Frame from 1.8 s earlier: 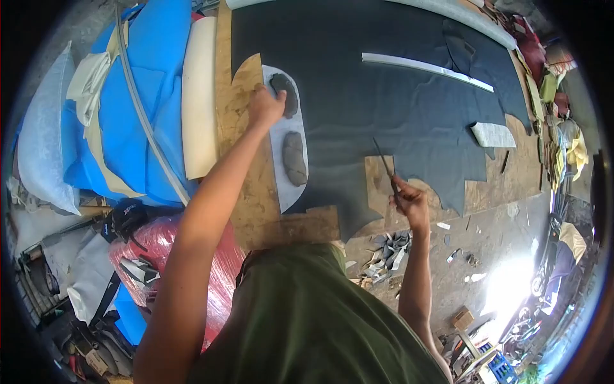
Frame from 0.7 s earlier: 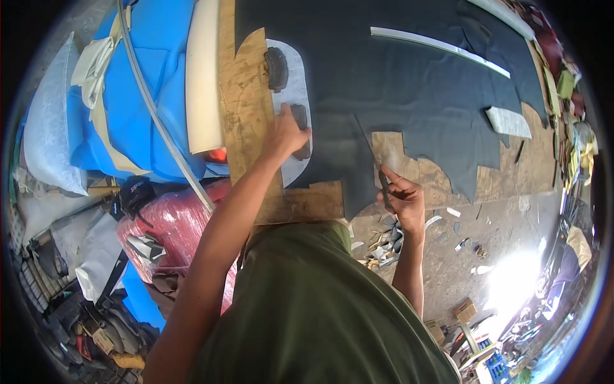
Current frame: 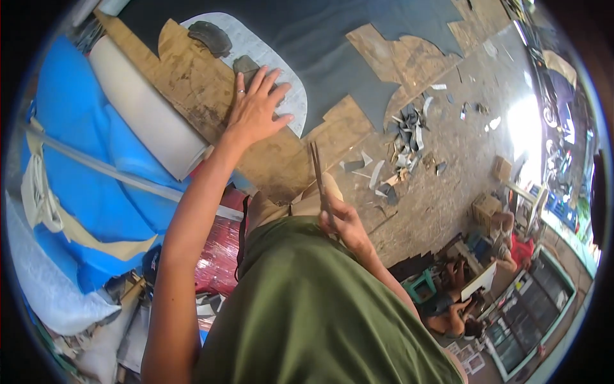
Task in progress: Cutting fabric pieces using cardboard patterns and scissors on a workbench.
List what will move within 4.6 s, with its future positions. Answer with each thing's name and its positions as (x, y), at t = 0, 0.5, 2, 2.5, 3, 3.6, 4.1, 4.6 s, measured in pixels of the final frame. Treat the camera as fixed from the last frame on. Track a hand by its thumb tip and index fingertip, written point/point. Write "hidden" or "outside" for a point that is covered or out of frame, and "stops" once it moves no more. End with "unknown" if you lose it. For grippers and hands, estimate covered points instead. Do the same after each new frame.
large metal scissors: (321, 185) (297, 164) (307, 154) (315, 143) (321, 131) (320, 108) (314, 95) (304, 81)
left hand: (287, 113)/(288, 85) (288, 115)/(289, 85) (288, 115)/(289, 86) (287, 115)/(287, 86) (283, 116)/(288, 85) (285, 119)/(283, 85) (285, 120)/(278, 87) (304, 124)/(305, 101)
right hand: (323, 216)/(321, 189) (281, 195)/(296, 168) (296, 184)/(309, 161) (311, 173)/(318, 149) (324, 159)/(325, 136) (328, 136)/(326, 115) (326, 121)/(319, 99) (320, 106)/(311, 85)

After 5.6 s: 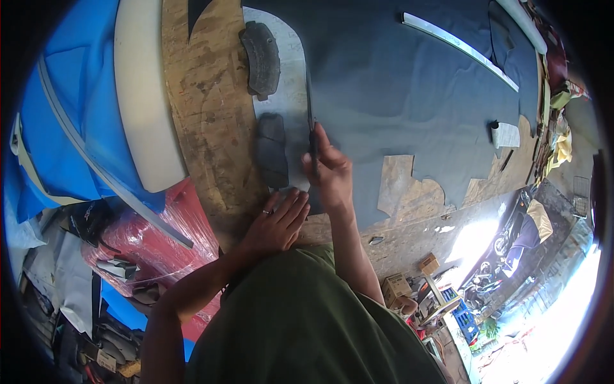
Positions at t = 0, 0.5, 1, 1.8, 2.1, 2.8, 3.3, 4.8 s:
large metal scissors: (312, 123) (313, 102) (323, 79) (326, 58) (323, 46) (306, 27) (384, 70) (433, 176)
long dark brake pad weight: (261, 60) (261, 60) (261, 60) (261, 60) (261, 60) (261, 60) (261, 60) (201, 48)
left hand: (299, 228)/(306, 204) (299, 227)/(304, 206) (300, 227)/(306, 208) (302, 227)/(308, 208) (301, 225)/(309, 209) (300, 223)/(309, 210) (293, 174)/(270, 145) (225, 64)/(206, 68)
right hand: (304, 164)/(308, 143) (310, 146)/(310, 128) (335, 120)/(331, 88) (350, 100)/(339, 68) (350, 83)/(336, 52) (333, 56)/(314, 27) (389, 109)/(389, 74) (496, 160)/(499, 160)

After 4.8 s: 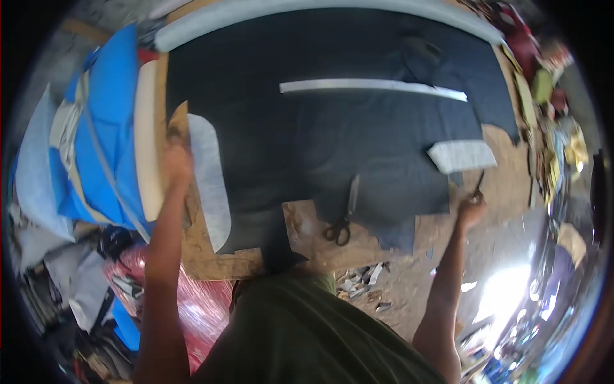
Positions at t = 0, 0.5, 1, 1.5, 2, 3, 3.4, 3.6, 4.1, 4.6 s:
curved white pattern with dark back: (209, 180) (210, 166) (188, 192) (188, 194) (184, 175) (184, 175) (184, 175) (184, 175) (184, 175) (182, 159)
curved dark leather piece: hidden hidden (211, 189) (211, 189) (213, 190) (255, 202) stops
black marking pen: (479, 184) (488, 192) (431, 209) (227, 219) (204, 175) (257, 179) (257, 168) (257, 166) (255, 166) (249, 222)
left hand: (190, 146)/(181, 148) (220, 206)/(215, 207) (194, 213)/(192, 211) (189, 222)/(184, 222) (220, 232)/(214, 236) (245, 181)/(250, 152) (245, 185)/(249, 150) (245, 185)/(250, 151) (244, 186)/(249, 151) (200, 180)/(189, 168)
right hand: (471, 192)/(478, 191) (480, 190)/(478, 192) (430, 205)/(430, 202) (243, 207)/(240, 204) (212, 162)/(208, 163) (257, 172)/(257, 166) (255, 165)/(257, 162) (258, 163)/(260, 159) (259, 163)/(260, 160) (259, 208)/(259, 200)

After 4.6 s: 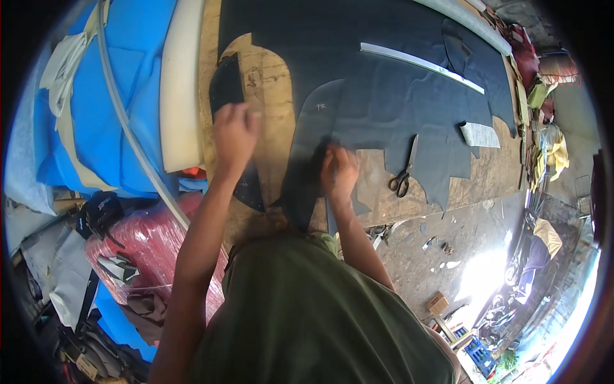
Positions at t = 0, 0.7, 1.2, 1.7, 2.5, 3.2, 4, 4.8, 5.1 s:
curved white pattern with dark back: (228, 98) (232, 131) (196, 260) (113, 282) hidden hidden hidden hidden hidden
curved dark leather piece: (311, 154) (303, 150) (177, 236) (119, 286) hidden hidden hidden hidden hidden
black marking pen: (335, 165) (318, 151) (188, 268) (275, 205) (469, 204) (486, 117) (313, 107) (325, 174) (349, 89)
long white paper pattern: (480, 135) (480, 135) (480, 135) (480, 135) (480, 135) (472, 104) (313, 132) (316, 143) (321, 135)
left hand: (258, 121)/(245, 105) (239, 162)/(237, 161) (156, 280)/(140, 264) (103, 321)/(108, 328) (303, 168)/(304, 148) (325, 222)/(321, 208) (324, 178)/(315, 172) (323, 218)/(327, 198) (280, 130)/(251, 115)
right hand: (328, 156)/(331, 147) (301, 175)/(306, 134) (197, 279)/(168, 263) (255, 202)/(247, 183) (468, 195)/(467, 191) (479, 105)/(489, 110) (305, 112)/(299, 97) (333, 177)/(320, 179) (316, 119)/(322, 100)

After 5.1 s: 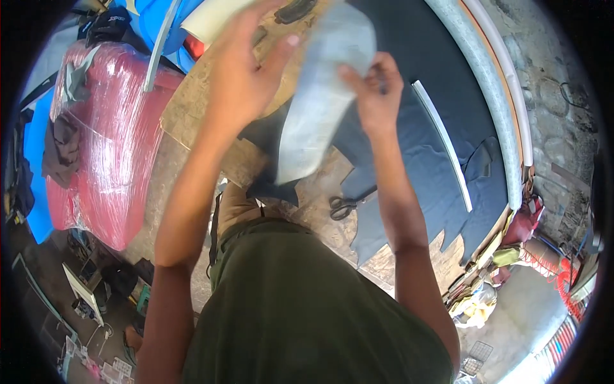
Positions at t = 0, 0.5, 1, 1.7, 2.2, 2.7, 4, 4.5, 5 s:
small grey grooved brake pad weight: (257, 36) (257, 36) (257, 36) (257, 36) (257, 36) (257, 36) (253, 38) (301, 48) (379, 64)
black marking pen: (382, 84) (398, 76) (398, 65) (394, 66) (393, 64) (396, 63) (360, 167) (300, 162) (301, 156)
long white paper pattern: (324, 91) (341, 92) (353, 50) (324, 98) (322, 101) (324, 100) (326, 100) (329, 92) (318, 98)
left hand: (299, 50)/(292, 13) (283, 146)/(290, 132) (315, 57)/(296, 2) (283, 140)/(277, 138) (276, 141)/(266, 147) (278, 137)/(266, 143) (247, 49)/(236, 37) (291, 64)/(293, 39) (371, 71)/(373, 53)
right hand: (332, 80)/(352, 72) (381, 71)/(401, 71) (337, 56)/(373, 49) (382, 63)/(394, 63) (380, 58)/(393, 60) (382, 55)/(395, 58) (351, 156)/(360, 156) (290, 156)/(295, 149) (282, 155)/(287, 146)

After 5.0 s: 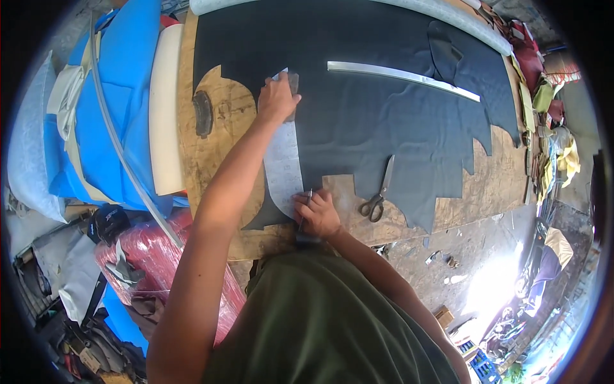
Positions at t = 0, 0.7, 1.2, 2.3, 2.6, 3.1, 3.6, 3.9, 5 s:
large metal scissors: (380, 195) (380, 195) (380, 195) (371, 244) (355, 239) (347, 235) (342, 234) (332, 231) (312, 228)
long dark brake pad weight: (202, 113) (244, 131) (292, 179) (293, 185) stops
small grey grooved brake pad weight: (290, 88) (289, 103) stops
black marking pen: (307, 206) (431, 169) (423, 159) (423, 165) stops
left hand: (293, 95)/(281, 81) (255, 137)/(240, 130) (300, 187)/(282, 176) (321, 240)/(317, 236) (323, 242)/(318, 238) (323, 242)/(317, 237) (323, 243)/(318, 238) (322, 244)/(320, 241) (318, 254)/(317, 251)
right hand: (299, 212)/(296, 205) (419, 176)/(418, 158) (405, 175)/(409, 167) (392, 252)/(379, 243) (373, 251)/(361, 235) (370, 249)/(357, 231) (365, 248)/(351, 232) (356, 247)/(342, 230) (333, 252)/(321, 232)

